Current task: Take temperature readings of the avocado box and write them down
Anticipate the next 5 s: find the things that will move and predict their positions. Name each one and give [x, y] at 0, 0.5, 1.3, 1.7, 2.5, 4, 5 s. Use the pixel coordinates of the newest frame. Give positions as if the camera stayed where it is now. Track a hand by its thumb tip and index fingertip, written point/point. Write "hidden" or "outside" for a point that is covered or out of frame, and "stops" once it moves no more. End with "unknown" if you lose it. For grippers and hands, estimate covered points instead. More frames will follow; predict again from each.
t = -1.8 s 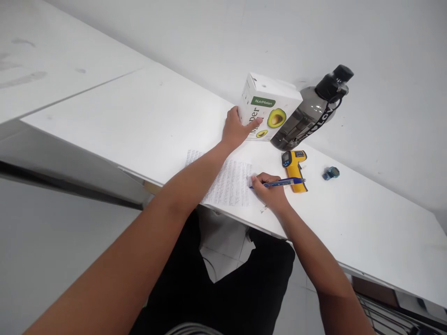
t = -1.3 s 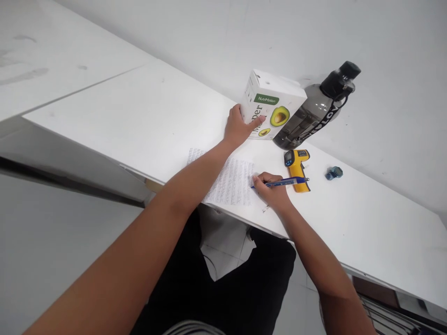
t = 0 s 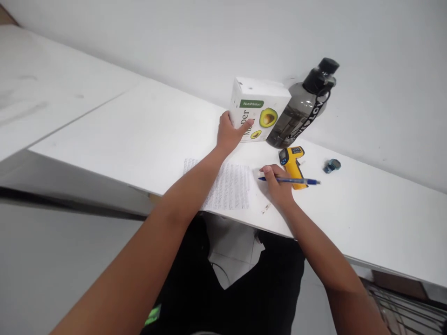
white avocado Super Meal box: [258, 112] [254, 112] [251, 111] [251, 115] [251, 116] [269, 110] [274, 115]
blue ballpoint pen: [288, 181] [257, 175] [253, 162] stops
yellow infrared thermometer gun: [292, 165] [292, 165] [291, 158] [288, 160] [274, 155] [285, 156] [287, 161]
left hand: [253, 120]/[235, 112] [250, 120]/[233, 115] [250, 118]/[233, 114] [246, 126]/[235, 117] [235, 121]/[238, 117] [249, 133]/[231, 110] [250, 144]/[234, 110]
right hand: [263, 165]/[261, 177] [265, 169]/[261, 157] [284, 165]/[296, 160] [278, 169]/[289, 165] [269, 174]/[275, 153] [266, 171]/[276, 160] [269, 176]/[279, 172]

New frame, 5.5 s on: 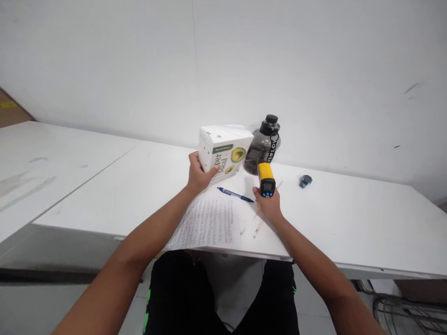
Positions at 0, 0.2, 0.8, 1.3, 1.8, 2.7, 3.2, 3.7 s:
white avocado Super Meal box: [224, 153] [214, 150] stops
left hand: [219, 167]/[202, 156] [212, 162]/[194, 156] [213, 162]/[196, 155] [215, 163]/[199, 156] [214, 162]/[199, 156] [214, 162]/[197, 155] [213, 162]/[197, 153] [215, 164]/[191, 148]
right hand: [252, 187]/[260, 189] [258, 181]/[265, 186] [260, 179]/[266, 183] [260, 177]/[264, 182] [266, 174]/[263, 180] [275, 175]/[265, 183] [275, 174]/[262, 184] [264, 186]/[267, 175]

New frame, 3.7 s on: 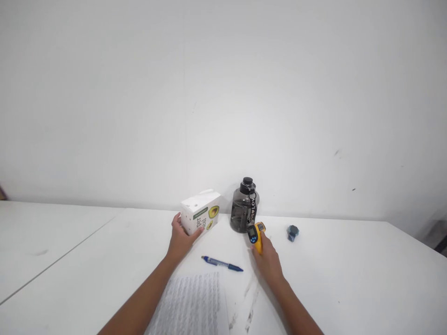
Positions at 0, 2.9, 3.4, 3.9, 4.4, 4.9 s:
blue ballpoint pen: [222, 264] [242, 288] [241, 290] [240, 289] [237, 288] [217, 277]
yellow infrared thermometer gun: [256, 235] [260, 249] [260, 249] [260, 249] [260, 249] [257, 240]
right hand: [255, 245]/[257, 231] [219, 292]/[240, 304] [219, 291]/[240, 303] [218, 292]/[242, 302] [232, 274]/[226, 264] [248, 253]/[248, 243]

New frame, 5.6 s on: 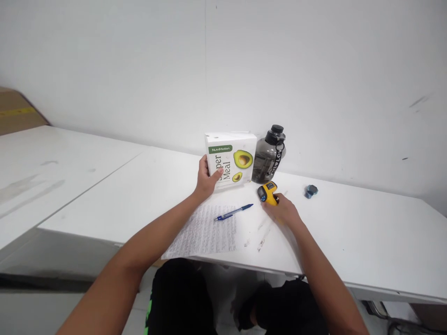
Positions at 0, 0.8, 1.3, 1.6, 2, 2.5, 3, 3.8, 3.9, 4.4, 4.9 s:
white avocado Super Meal box: [230, 160] [238, 171] [243, 175] [243, 174] [242, 174] [223, 161] stops
blue ballpoint pen: [233, 212] [233, 212] [233, 212] [233, 212] [233, 212] [233, 212] [233, 212] [233, 212] [233, 212] [233, 212] [263, 193]
yellow infrared thermometer gun: [268, 194] [266, 192] [263, 194] [264, 194] [263, 194] [284, 182] [284, 182] [268, 187] [269, 187] [268, 191] [271, 198]
left hand: [222, 168]/[210, 155] [229, 174]/[222, 163] [233, 179]/[227, 165] [234, 179]/[227, 165] [233, 178]/[226, 164] [220, 169]/[203, 156] stops
right hand: [264, 202]/[271, 198] [263, 206]/[265, 204] [259, 209]/[262, 203] [259, 209]/[263, 205] [259, 207]/[262, 203] [274, 187]/[277, 186] [274, 189]/[277, 186] [265, 198]/[271, 186] [266, 198]/[273, 186] [265, 198]/[271, 194] [252, 202]/[249, 203]

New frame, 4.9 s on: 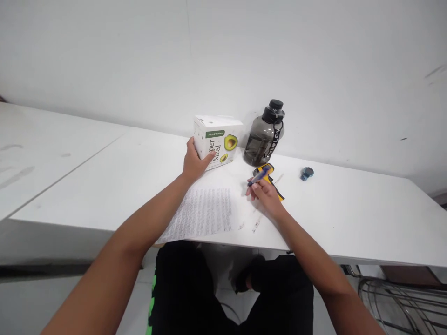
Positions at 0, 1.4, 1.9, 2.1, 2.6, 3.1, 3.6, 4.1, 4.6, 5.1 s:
blue ballpoint pen: [258, 177] [249, 207] [248, 207] [248, 206] [248, 206] [250, 197] [248, 196] [247, 197] [247, 199] [243, 202]
left hand: [214, 153]/[196, 136] [214, 153]/[196, 135] [214, 153]/[196, 135] [215, 154]/[196, 135] [215, 153]/[196, 135] [215, 153]/[196, 135] [215, 153]/[196, 135] [215, 153]/[196, 135] [215, 154]/[197, 136] [222, 163]/[202, 149]
right hand: [247, 186]/[244, 187] [228, 209]/[239, 217] [229, 207]/[239, 216] [229, 207]/[240, 216] [230, 206]/[242, 215] [234, 197]/[243, 209] [233, 195]/[242, 206] [232, 195]/[239, 205] [235, 193]/[235, 194] [236, 207]/[226, 200]

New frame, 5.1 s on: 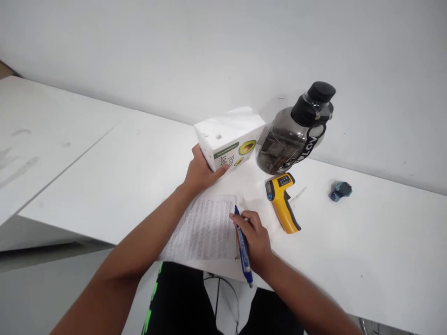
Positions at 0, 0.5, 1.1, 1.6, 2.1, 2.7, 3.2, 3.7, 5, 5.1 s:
white avocado Super Meal box: [230, 141] [238, 139] [226, 139] [225, 139] [225, 145] [228, 144] [229, 140] [231, 142] [239, 153] [240, 156]
blue ballpoint pen: [243, 247] [235, 255] [226, 293] stops
yellow infrared thermometer gun: [281, 200] [281, 200] [281, 200] [281, 200] [281, 200] [281, 200] [286, 191] [276, 192] [269, 191] [269, 194]
left hand: [229, 166]/[207, 144] [236, 162]/[212, 140] [223, 159]/[211, 144] [221, 161]/[211, 144] [220, 163]/[207, 149] [228, 166]/[205, 142] [230, 166]/[207, 145] [230, 168]/[208, 148] [230, 171]/[217, 157] [231, 173]/[217, 158]
right hand: [239, 228]/[227, 218] [253, 210]/[242, 193] [246, 202]/[233, 184] unknown

